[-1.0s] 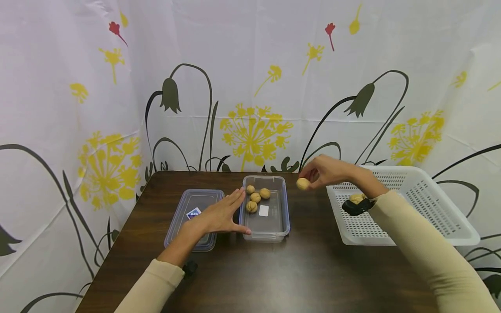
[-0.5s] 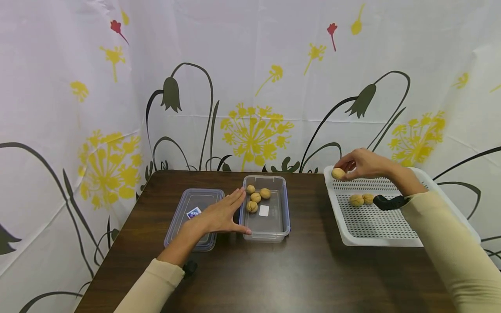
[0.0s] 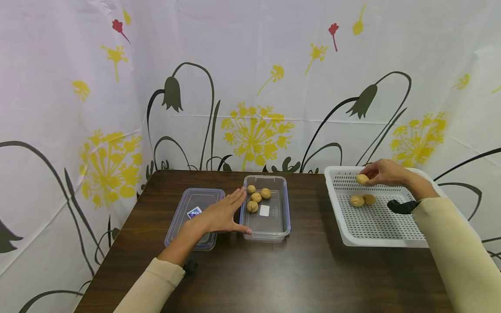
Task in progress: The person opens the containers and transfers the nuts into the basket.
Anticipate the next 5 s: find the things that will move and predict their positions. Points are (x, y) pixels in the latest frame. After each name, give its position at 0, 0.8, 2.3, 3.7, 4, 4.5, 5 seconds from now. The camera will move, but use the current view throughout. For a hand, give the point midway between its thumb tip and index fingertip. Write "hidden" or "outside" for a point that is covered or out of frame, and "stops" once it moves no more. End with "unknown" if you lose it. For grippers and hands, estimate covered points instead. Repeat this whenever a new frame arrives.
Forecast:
walnut: (362, 178) (362, 189) (358, 192) stops
right hand: (349, 181) (350, 191) (309, 175) (250, 203) (247, 205) (244, 209) (242, 212)

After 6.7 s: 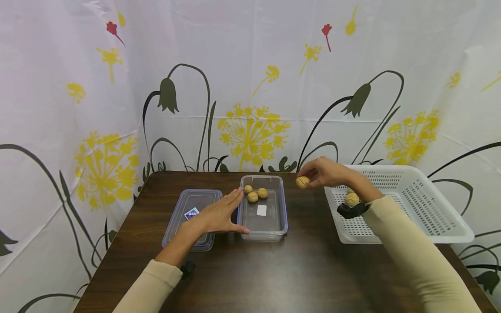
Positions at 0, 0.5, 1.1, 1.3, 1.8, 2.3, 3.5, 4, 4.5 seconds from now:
walnut: (302, 182) (334, 176) (363, 181) (369, 183) (377, 191) stops
right hand: (292, 183) (322, 178) (350, 183) (356, 185) (364, 192) (365, 193) (319, 173) (292, 179) (266, 187)

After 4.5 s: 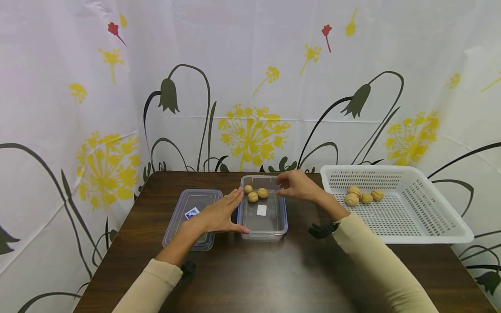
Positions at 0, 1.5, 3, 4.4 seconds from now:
walnut: (253, 197) (250, 197) (254, 191) (315, 177)
right hand: (266, 187) (243, 199) (245, 193) (305, 178)

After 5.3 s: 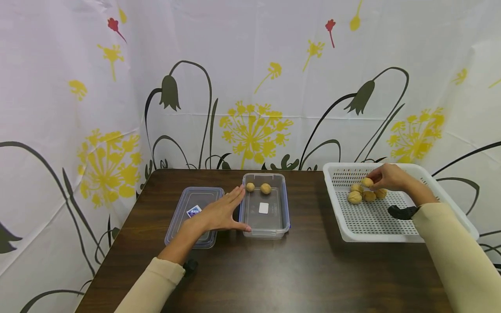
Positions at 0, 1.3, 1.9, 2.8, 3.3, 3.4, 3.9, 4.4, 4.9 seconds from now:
right hand: (356, 184) (360, 184) (346, 173) (294, 176) (267, 182) (264, 183) (255, 196) (250, 196) (250, 195)

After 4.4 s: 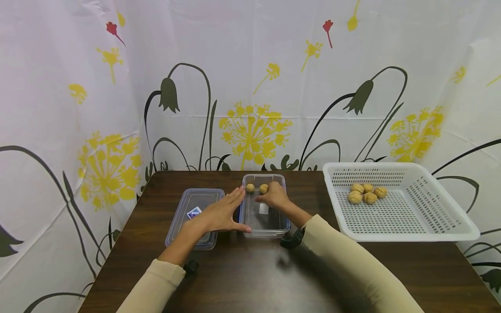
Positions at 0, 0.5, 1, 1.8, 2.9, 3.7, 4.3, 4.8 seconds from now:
walnut: (264, 189) (260, 189) (259, 189) (259, 188) (301, 180) (354, 173) (366, 186) (367, 187)
right hand: (250, 197) (250, 196) (250, 196) (252, 192) (291, 183) (342, 175) (356, 186) (358, 183)

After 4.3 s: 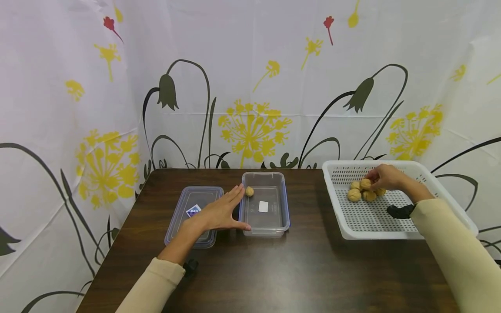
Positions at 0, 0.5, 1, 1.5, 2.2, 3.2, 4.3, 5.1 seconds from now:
walnut: (249, 191) (249, 191) (249, 191) (249, 191) (249, 191) (250, 191) (250, 194) (271, 179)
right hand: (356, 185) (357, 181) (339, 170) (305, 168) (261, 179) (243, 192) (241, 195) (260, 181)

